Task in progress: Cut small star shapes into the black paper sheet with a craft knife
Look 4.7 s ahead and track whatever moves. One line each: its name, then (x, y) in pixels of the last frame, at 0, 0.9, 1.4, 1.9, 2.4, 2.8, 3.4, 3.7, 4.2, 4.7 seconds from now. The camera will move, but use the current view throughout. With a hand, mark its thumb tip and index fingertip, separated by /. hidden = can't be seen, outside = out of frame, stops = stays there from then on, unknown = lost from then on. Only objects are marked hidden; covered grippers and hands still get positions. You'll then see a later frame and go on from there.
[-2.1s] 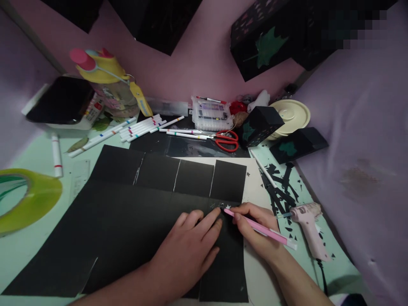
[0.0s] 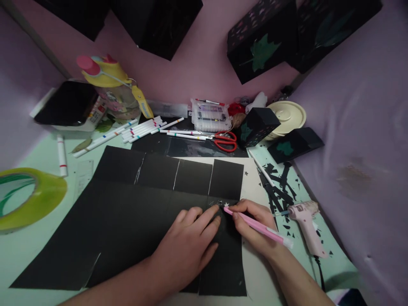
pink craft knife: (258, 226) (257, 220) (260, 210) (256, 208) (257, 216) (257, 226) (259, 217) (257, 216) (257, 218) (263, 221)
right hand: (234, 214)/(231, 216) (237, 213)/(229, 213) (237, 201)/(234, 202) (234, 199)/(232, 205) (231, 209)/(232, 209) (232, 213)/(234, 217) (233, 207)/(234, 210) (231, 207)/(232, 210) (231, 208)/(232, 210) (236, 208)/(236, 207)

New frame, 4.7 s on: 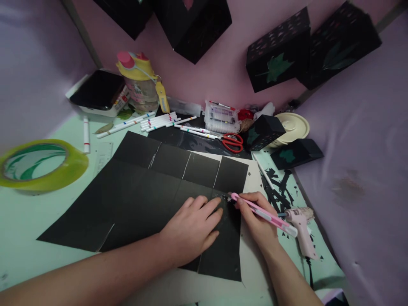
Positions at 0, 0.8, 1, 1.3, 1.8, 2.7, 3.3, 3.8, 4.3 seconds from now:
pink craft knife: (263, 213) (256, 202) stops
right hand: (239, 200)/(239, 200) (234, 199)/(233, 199) stops

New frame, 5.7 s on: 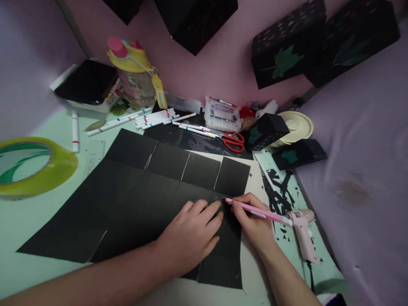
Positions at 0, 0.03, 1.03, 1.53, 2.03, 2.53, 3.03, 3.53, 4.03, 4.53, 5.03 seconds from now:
pink craft knife: (258, 212) (258, 212) (257, 210) (256, 212) (257, 214) (257, 213) (257, 214) (257, 214) (256, 214) (257, 213) (250, 220)

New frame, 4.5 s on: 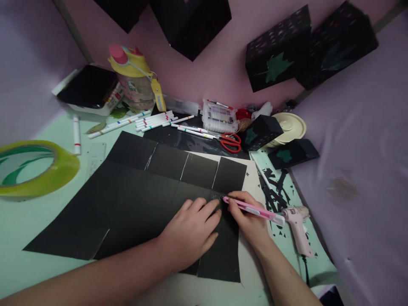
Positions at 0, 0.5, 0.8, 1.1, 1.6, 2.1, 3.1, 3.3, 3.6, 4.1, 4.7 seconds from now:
pink craft knife: (253, 210) (247, 216) (249, 218) (251, 220) (249, 222) (243, 228) (246, 226) (246, 226) (245, 228) (246, 228) (256, 221)
right hand: (230, 200)/(228, 199) (226, 201)/(225, 206) (229, 199)/(228, 206) (230, 199)/(229, 207) (228, 201)/(227, 207) (226, 204)/(227, 211) (227, 204)/(227, 210) (226, 204)/(226, 209) (226, 205)/(226, 211) (226, 205)/(226, 211) (234, 201)/(234, 209)

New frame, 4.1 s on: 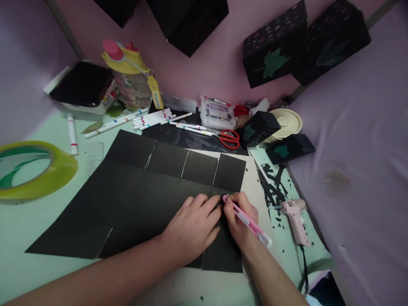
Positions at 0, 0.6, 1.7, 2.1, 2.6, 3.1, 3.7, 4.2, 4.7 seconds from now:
pink craft knife: (247, 221) (256, 214) (254, 209) stops
right hand: (227, 200)/(227, 205) (235, 196)/(235, 203) (233, 194)/(232, 201) (234, 193)/(233, 200) (233, 193)/(233, 201) (232, 193)/(232, 201) (233, 191)/(232, 199) (235, 192)/(235, 201) (232, 192)/(232, 202)

